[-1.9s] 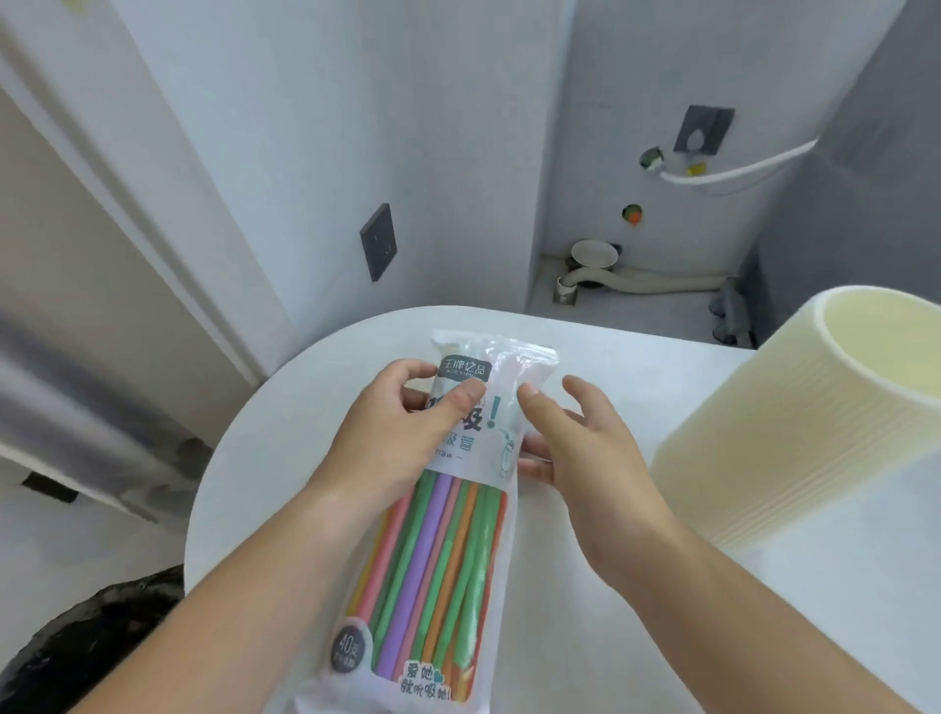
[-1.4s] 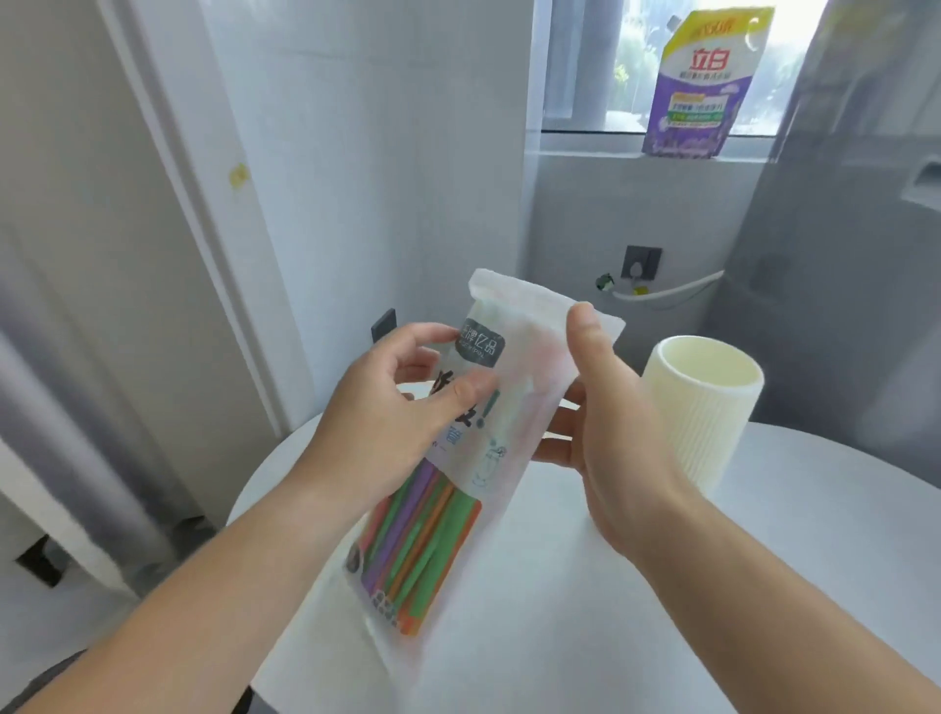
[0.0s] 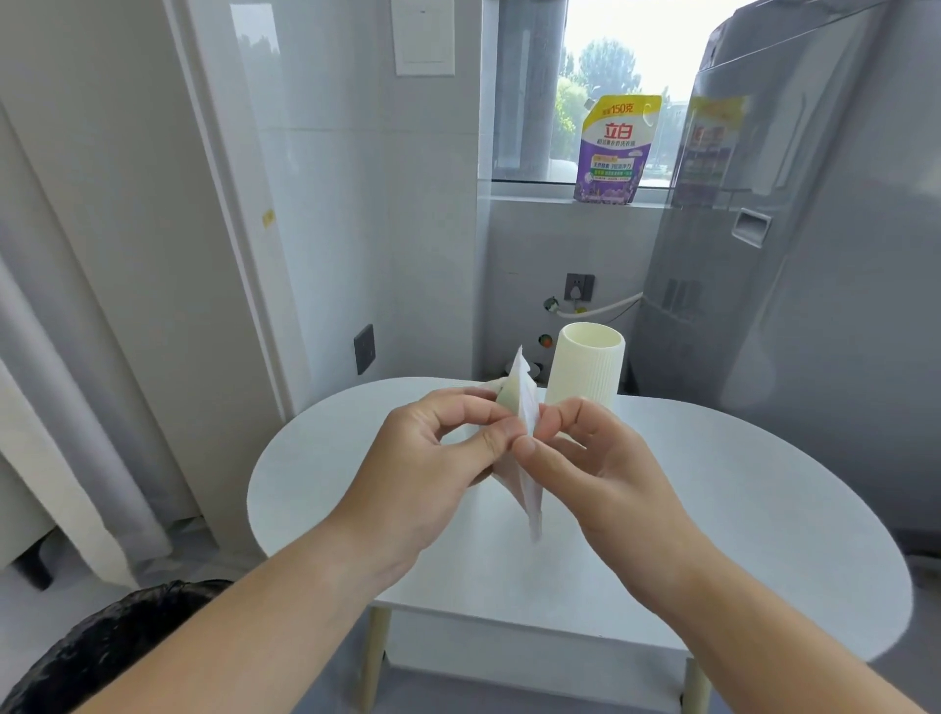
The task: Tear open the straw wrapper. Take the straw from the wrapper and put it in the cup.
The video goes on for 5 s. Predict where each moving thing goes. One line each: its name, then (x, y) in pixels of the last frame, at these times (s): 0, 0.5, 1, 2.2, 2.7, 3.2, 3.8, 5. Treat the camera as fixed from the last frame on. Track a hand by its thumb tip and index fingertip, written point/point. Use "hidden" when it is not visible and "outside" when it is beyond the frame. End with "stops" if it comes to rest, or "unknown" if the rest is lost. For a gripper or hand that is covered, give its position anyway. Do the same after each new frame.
plastic straw package: (515, 427) (509, 431) (505, 425) (458, 345) (454, 353) (410, 409) (412, 409) (396, 408)
bunch of green and pink straws: hidden hidden hidden hidden hidden (574, 438) (575, 442) (608, 399)
left hand: (507, 426)/(524, 430) (510, 426)/(517, 439) (501, 430)/(508, 444) (537, 380)/(525, 353) (558, 421)/(544, 382) (487, 404)/(487, 397) (486, 400)/(492, 392) (471, 390)/(479, 384)
right hand: (519, 444)/(538, 456) (518, 441)/(526, 479) (531, 432)/(536, 438) (615, 445)/(566, 441) (603, 452)/(568, 447) (588, 413)/(583, 411) (583, 431)/(585, 430) (652, 379)/(652, 394)

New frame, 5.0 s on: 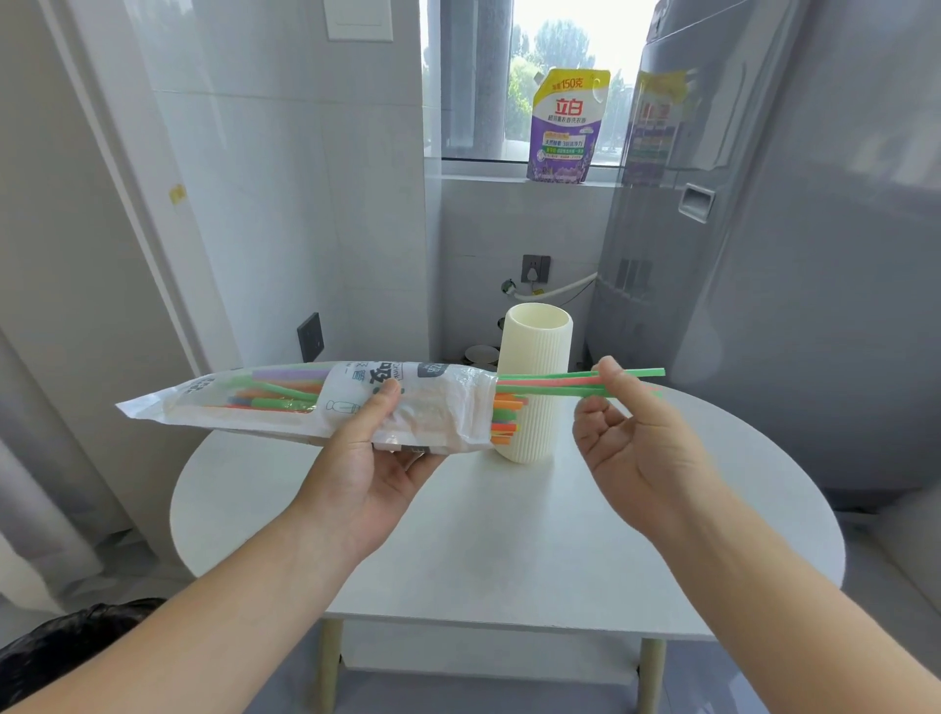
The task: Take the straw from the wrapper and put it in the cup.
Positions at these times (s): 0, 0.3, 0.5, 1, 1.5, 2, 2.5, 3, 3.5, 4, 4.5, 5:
plastic straw package: (324, 403) (336, 404) (309, 406) (281, 408) (306, 405) (325, 410) (336, 412) (342, 410) (332, 395) (320, 394) (337, 400) (360, 400)
bunch of green and pink straws: (551, 383) (578, 388) (576, 355) (663, 292) (719, 252) (775, 212) (669, 177) (554, 280) (545, 294) stops
bunch of orange, pink and green straws: hidden hidden hidden hidden hidden hidden hidden hidden (513, 399) (522, 387) (561, 384) (599, 376)
left hand: (407, 380)/(418, 373) (419, 384)/(433, 379) (389, 377)/(400, 374) (357, 373)/(365, 368) (385, 384)/(388, 376) (404, 389)/(409, 379) (414, 397)/(419, 386) (417, 397)/(422, 386) (413, 380)/(417, 366) (409, 377)/(414, 363) (424, 379)/(431, 370) (444, 381)/(451, 374)
right hand: (595, 360)/(596, 375) (554, 371)/(541, 380) (579, 334)/(559, 347) (696, 259)/(676, 279) (750, 221)/(732, 242) (788, 174)/(771, 195) (653, 166)/(646, 181) (536, 263)/(548, 278) (586, 331)/(584, 353) (553, 386)/(546, 391) (574, 370)/(575, 386) (581, 357)/(561, 368)

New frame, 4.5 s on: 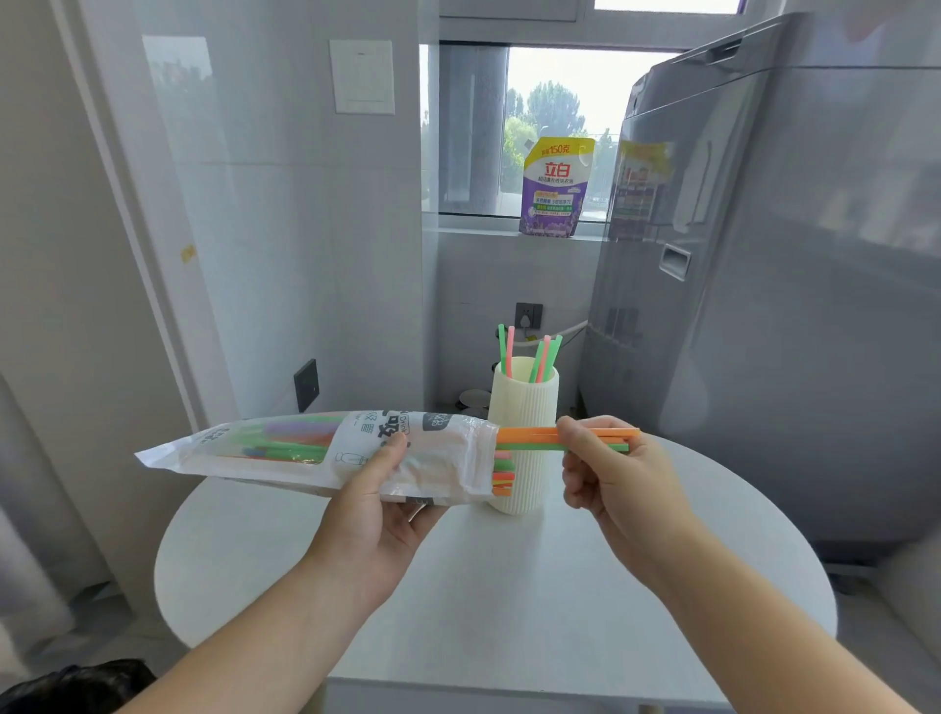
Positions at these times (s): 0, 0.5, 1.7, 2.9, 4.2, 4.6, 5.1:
plastic straw package: (329, 453) (352, 454) (341, 462) (363, 454) (337, 455) stops
bunch of orange, pink and green straws: (547, 437) (583, 430) (578, 289) (530, 351) stops
bunch of orange, yellow and green straws: hidden hidden hidden (530, 469) (547, 445) (552, 443) (554, 415)
left hand: (414, 433)/(422, 423) (434, 435)/(441, 427) (421, 449)/(420, 435) (440, 448)/(444, 434) (420, 437)/(428, 424) stops
right hand: (558, 425)/(559, 441) (564, 414)/(546, 423) (566, 259)/(581, 285) (525, 464)/(524, 471) (540, 425)/(525, 426) (540, 420)/(518, 427) (542, 394)/(527, 410)

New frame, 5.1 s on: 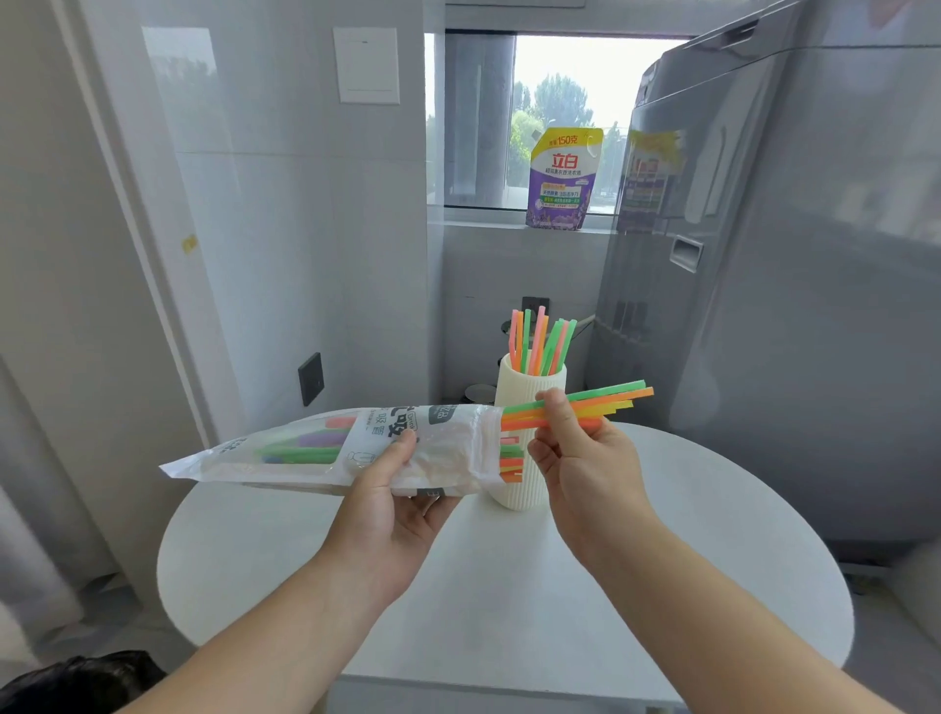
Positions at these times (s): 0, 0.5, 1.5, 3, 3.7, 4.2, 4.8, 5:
plastic straw package: (344, 449) (302, 453) (304, 450) (312, 450) (325, 450) (320, 448) (334, 439) (331, 438)
bunch of orange, yellow and green straws: (562, 409) (608, 358) (668, 284) (631, 276) (540, 347) stops
left hand: (424, 430)/(431, 422) (380, 428)/(382, 422) (385, 430)/(386, 420) (391, 433)/(395, 419) (403, 439)/(405, 425) (402, 433)/(406, 423) (420, 435)/(420, 416) (416, 433)/(412, 412)
right hand: (550, 387)/(533, 404) (640, 310)/(624, 334) (700, 220)/(704, 244) (634, 232)/(640, 250) (525, 301)/(550, 316) (573, 342)/(574, 374) (503, 453)/(498, 476) (516, 461)/(512, 474)

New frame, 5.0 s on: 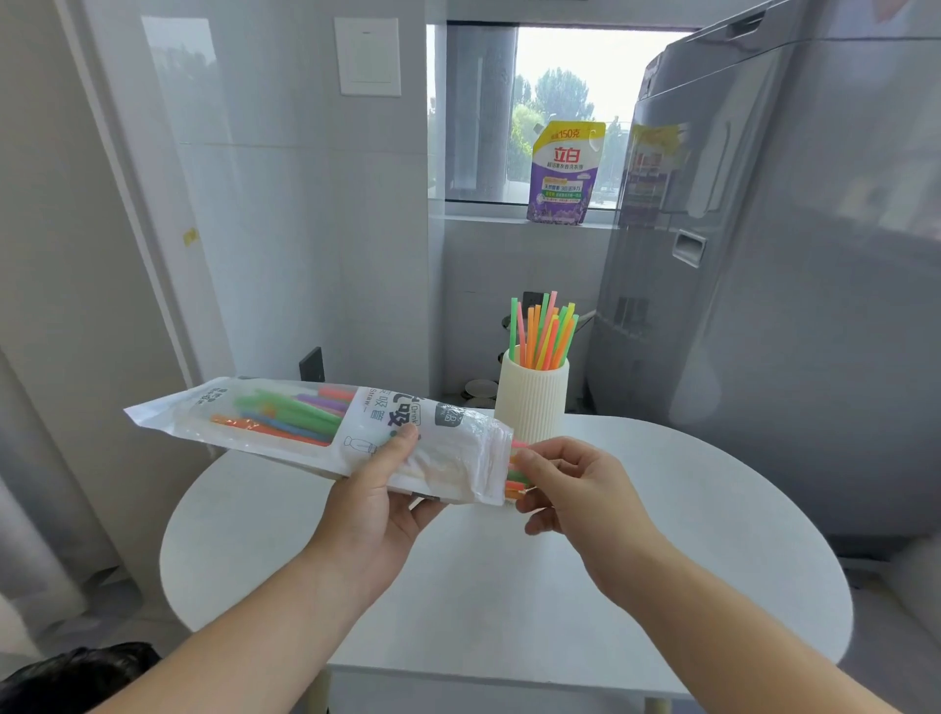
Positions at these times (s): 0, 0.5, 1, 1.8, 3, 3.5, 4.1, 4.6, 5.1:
plastic straw package: (334, 431) (340, 434) (328, 439) (314, 442) (324, 445) (333, 445) (325, 446) (303, 442) (289, 442)
bunch of pink, green and orange straws: (519, 462) (526, 468) (529, 457) (527, 448) (547, 423) (558, 415) (561, 412) (586, 378) (652, 337)
left hand: (419, 427)/(414, 405) (422, 429)/(419, 409) (415, 428)/(415, 413) (402, 428)/(402, 414) (408, 424)/(415, 416) (411, 418)/(417, 413) (405, 420)/(412, 415) (383, 415)/(386, 407) (373, 412)/(376, 408)
right hand: (519, 455)/(515, 468) (533, 443)/(525, 460) (554, 433)/(544, 448) (560, 425)/(549, 436) (563, 386)/(533, 405) (568, 377)/(534, 387) (577, 377)/(543, 399) (633, 331)/(599, 359) (709, 274)/(674, 304)

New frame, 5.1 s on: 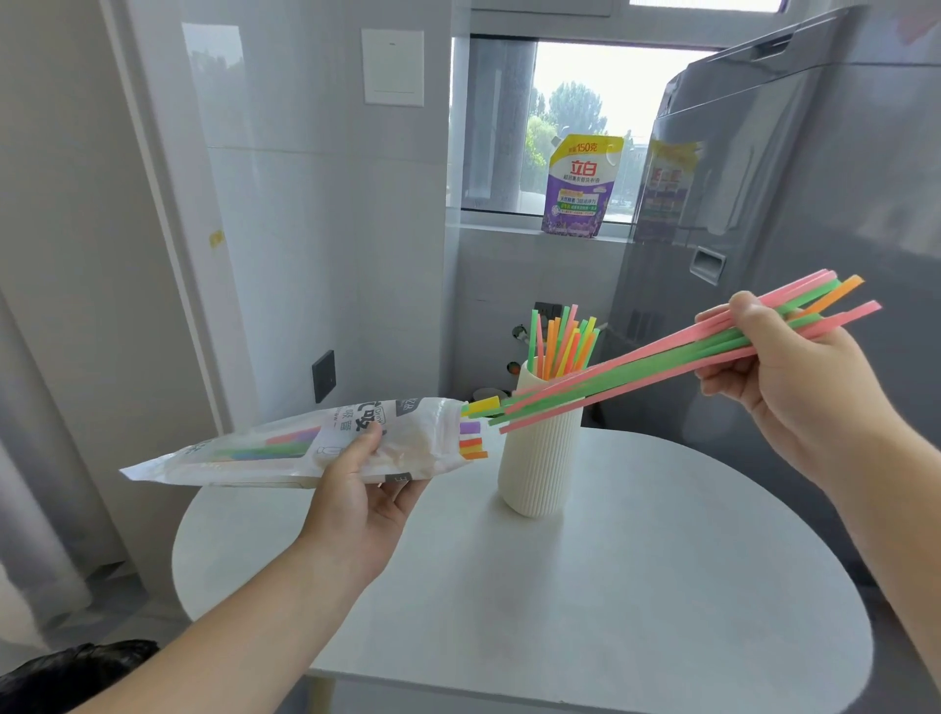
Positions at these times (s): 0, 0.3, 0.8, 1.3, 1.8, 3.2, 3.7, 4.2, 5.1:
plastic straw package: (309, 446) (310, 447) (360, 448) (363, 448) (354, 450) (353, 447) (367, 408) (355, 439) (353, 447)
bunch of pink, green and orange straws: (676, 355) (716, 323) (722, 294) (712, 278) (680, 279) (570, 354) stops
bunch of purple, green, yellow and pink straws: hidden hidden hidden hidden hidden (519, 469) (563, 503) (543, 480) (569, 462)
left hand: (392, 419)/(395, 415) (393, 423)/(396, 418) (439, 435)/(441, 427) (439, 437)/(440, 425) (432, 440)/(431, 424) (432, 439)/(433, 423) (465, 432)/(452, 400) (444, 438)/(438, 420) (437, 440)/(432, 421)
right hand: (737, 294)/(700, 322) (787, 261)/(750, 287) (774, 224)/(744, 257) (755, 199)/(737, 238) (703, 205)/(695, 241) (595, 282)/(598, 293) (572, 462)/(537, 502) (559, 463)/(544, 497) (612, 443)/(591, 460)

